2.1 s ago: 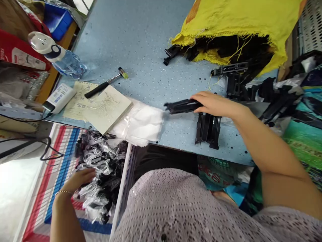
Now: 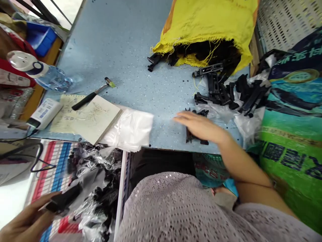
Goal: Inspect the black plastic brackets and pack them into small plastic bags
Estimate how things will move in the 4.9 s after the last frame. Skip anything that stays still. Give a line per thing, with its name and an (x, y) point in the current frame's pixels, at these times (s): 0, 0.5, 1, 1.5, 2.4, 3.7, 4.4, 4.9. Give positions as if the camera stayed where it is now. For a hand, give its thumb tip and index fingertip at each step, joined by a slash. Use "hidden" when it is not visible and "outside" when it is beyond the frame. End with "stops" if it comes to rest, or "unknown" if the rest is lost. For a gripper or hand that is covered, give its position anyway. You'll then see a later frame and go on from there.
black plastic bracket: (190, 129) (177, 123) (166, 114) (146, 114) (156, 117) (149, 138) (147, 127) hidden
small clear plastic bag: hidden hidden (139, 126) (132, 126) (139, 126) (130, 125) (144, 124) hidden
right hand: (187, 125)/(170, 122) (186, 124)/(180, 117) (168, 130)/(163, 126) (153, 124)/(147, 125) (161, 128)/(157, 128) (158, 151)/(157, 149) (153, 138)/(151, 132) (196, 130)/(189, 126)

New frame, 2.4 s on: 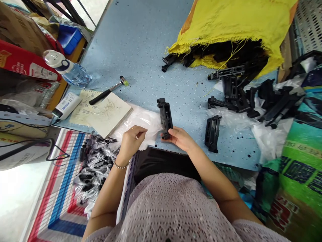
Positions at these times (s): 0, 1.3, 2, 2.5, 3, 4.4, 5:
black plastic bracket: (165, 118) (158, 140) (157, 128) hidden hidden hidden hidden
black plastic bracket: (213, 134) (213, 134) (213, 134) (213, 134) (198, 134) (157, 134) (151, 128)
small clear plastic bag: (147, 126) (139, 124) (152, 124) hidden hidden hidden hidden
left hand: (144, 134)/(148, 132) (144, 136)/(141, 119) (155, 146)/(162, 129) unknown
right hand: (169, 129)/(164, 129) (164, 152)/(163, 150) (160, 139)/(158, 132) (206, 136)/(199, 131) (206, 125)/(197, 123) (160, 137)/(160, 142) (157, 141)/(158, 137)

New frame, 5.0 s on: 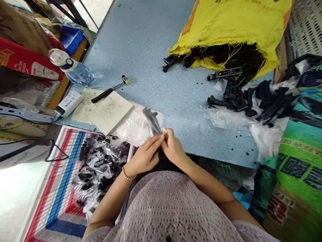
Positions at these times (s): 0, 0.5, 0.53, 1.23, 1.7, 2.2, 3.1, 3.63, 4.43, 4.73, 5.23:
black plastic bracket: (225, 74) (225, 74) (225, 74) (225, 74) (230, 72) (195, 79) (177, 103) (189, 96) (200, 106) (200, 97) (182, 92)
right hand: (159, 138)/(159, 134) (163, 136)/(160, 136) (165, 135)/(162, 135) (218, 97)/(214, 95) (230, 88)/(231, 84) (196, 91)/(194, 78) (177, 123)/(180, 128) (190, 101)/(193, 109) (194, 103)/(197, 113) (193, 101)/(194, 114) (172, 104)/(173, 109)

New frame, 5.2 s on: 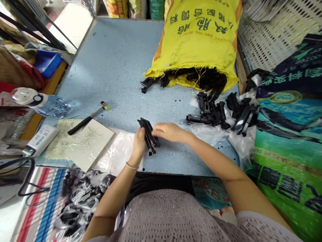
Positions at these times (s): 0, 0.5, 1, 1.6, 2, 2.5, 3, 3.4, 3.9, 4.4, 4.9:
black plastic bracket: (149, 135) (196, 157) stops
black plastic bracket: (148, 83) (141, 98) (146, 132) (159, 146) (179, 154) stops
black plastic bracket: hidden hidden (160, 80) (162, 78) (150, 100) (146, 131) (152, 142) (169, 153) stops
black plastic bracket: hidden hidden hidden hidden (168, 79) (168, 79) (168, 79) (158, 95) (152, 138) (147, 134) (156, 143)
left hand: (147, 127)/(150, 130) (144, 123)/(155, 123) (146, 123)/(150, 124) (159, 137)/(156, 133) (146, 122)/(147, 118) (148, 123)/(149, 124) (151, 133)/(148, 129) (150, 129)/(148, 123) (155, 132)/(154, 131) (147, 126)/(150, 128) (158, 140)/(150, 127)
right hand: (151, 130)/(154, 133) (143, 104)/(142, 96) (150, 117)/(155, 123) (161, 89)/(162, 90) (160, 108)/(160, 113) (151, 120)/(157, 129) (161, 99)/(164, 102) (159, 103)/(159, 109) (155, 116)/(158, 126) (148, 152)/(154, 151) (188, 79)/(184, 78)

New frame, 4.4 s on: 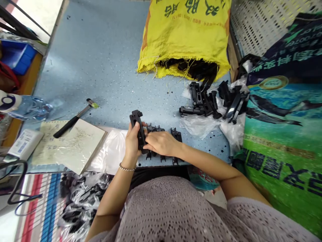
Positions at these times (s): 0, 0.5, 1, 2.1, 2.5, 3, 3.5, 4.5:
black plastic bracket: (139, 131) (150, 138) (153, 142) stops
black plastic bracket: hidden hidden (147, 114) (144, 146) (147, 142) (121, 147) (133, 141) (127, 148)
left hand: (139, 122)/(142, 124) (152, 134)/(143, 123) (143, 108)/(152, 109) (144, 139)/(152, 138) (133, 154)/(130, 154) (123, 155)/(123, 156) (108, 159)/(117, 153) (135, 173)/(144, 159)
right hand: (142, 148)/(148, 146) (179, 68)/(176, 67) (163, 130)/(160, 125) (168, 141)/(160, 137) (160, 149)/(154, 142) (133, 154)/(130, 155) (138, 150)/(136, 151) (137, 158)/(139, 161)

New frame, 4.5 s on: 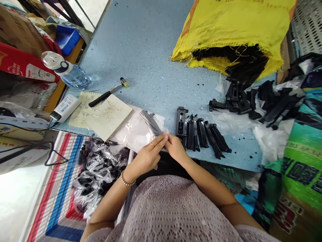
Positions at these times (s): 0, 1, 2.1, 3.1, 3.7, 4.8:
black plastic bracket: (181, 123) (178, 107) (147, 126) (163, 113) (170, 112) (170, 118)
small clear plastic bag: hidden (146, 129) (146, 129) (146, 128) (149, 126) (167, 116)
left hand: (156, 152)/(170, 138) (74, 188)/(69, 188) (140, 137)/(118, 129) (151, 132)/(150, 128) (160, 121)/(156, 125) (168, 139)/(178, 124)
right hand: (160, 138)/(161, 142) (187, 112)/(183, 106) (156, 131)/(151, 133) (170, 121)/(165, 123) (177, 123)/(174, 124) (174, 126)/(175, 120)

